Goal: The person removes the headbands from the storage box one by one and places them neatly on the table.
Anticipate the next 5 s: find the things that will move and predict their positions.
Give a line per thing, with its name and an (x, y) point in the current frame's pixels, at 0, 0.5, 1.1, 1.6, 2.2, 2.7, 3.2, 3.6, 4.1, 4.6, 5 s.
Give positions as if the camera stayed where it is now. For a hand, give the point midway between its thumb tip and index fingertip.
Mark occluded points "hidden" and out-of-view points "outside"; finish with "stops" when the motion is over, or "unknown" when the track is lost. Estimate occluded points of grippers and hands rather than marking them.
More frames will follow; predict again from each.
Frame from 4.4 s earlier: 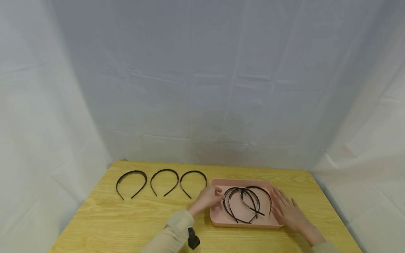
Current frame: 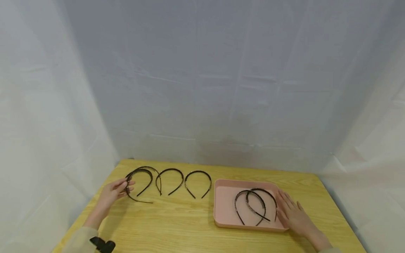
black toothed headband: (144, 183) (136, 195) (130, 212) (125, 217) (121, 217) stops
left hand: (127, 178) (120, 188) (115, 199) (114, 199) (113, 199) (114, 198) (111, 192) (115, 182) (123, 179) (137, 182) (148, 183)

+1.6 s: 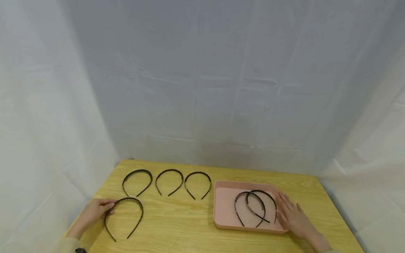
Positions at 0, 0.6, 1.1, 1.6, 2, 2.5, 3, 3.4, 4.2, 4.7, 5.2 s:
left hand: (114, 199) (113, 199) (113, 199) (111, 192) (114, 182) (122, 179) (137, 182) (148, 184) (165, 186) (175, 184) (188, 184)

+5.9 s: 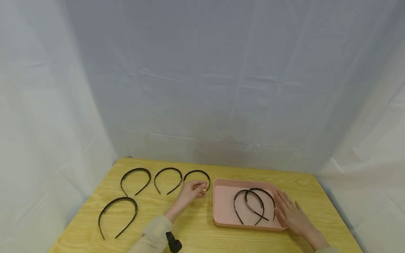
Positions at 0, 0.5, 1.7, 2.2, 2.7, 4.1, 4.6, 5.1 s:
black toothed headband: (249, 206) (249, 206) (249, 206) (250, 205) (250, 205) (252, 192) (250, 191) (246, 190)
left hand: (201, 181) (212, 184) (228, 194) (231, 197) (232, 197) (233, 184) (231, 183) (226, 182)

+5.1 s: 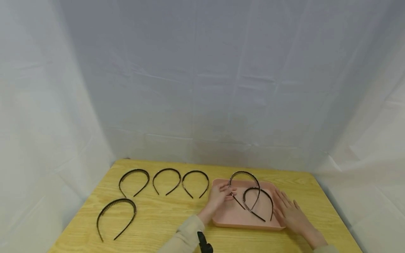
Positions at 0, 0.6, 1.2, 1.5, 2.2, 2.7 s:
black toothed headband: (245, 190) (235, 187) (227, 185) (223, 185) (210, 182) (202, 182)
left hand: (224, 182) (215, 181) (206, 181) (203, 180) (192, 179) (183, 180)

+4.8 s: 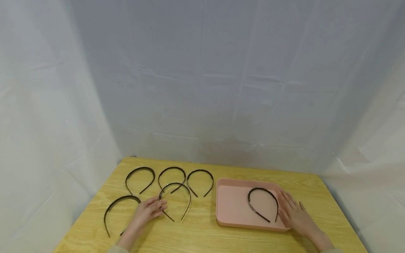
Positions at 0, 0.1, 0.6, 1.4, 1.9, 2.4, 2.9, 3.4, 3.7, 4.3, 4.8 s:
black toothed headband: (175, 200) (174, 202) (170, 210) (167, 210) (165, 211) stops
left hand: (157, 198) (156, 199) (152, 206) (149, 208) (148, 207) (148, 208) (147, 208) (148, 198) (155, 191) (174, 182) (196, 180)

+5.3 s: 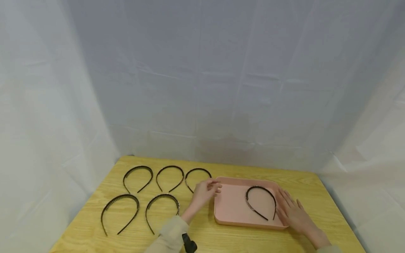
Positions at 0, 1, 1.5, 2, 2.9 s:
left hand: (214, 181) (236, 192) (240, 192) stops

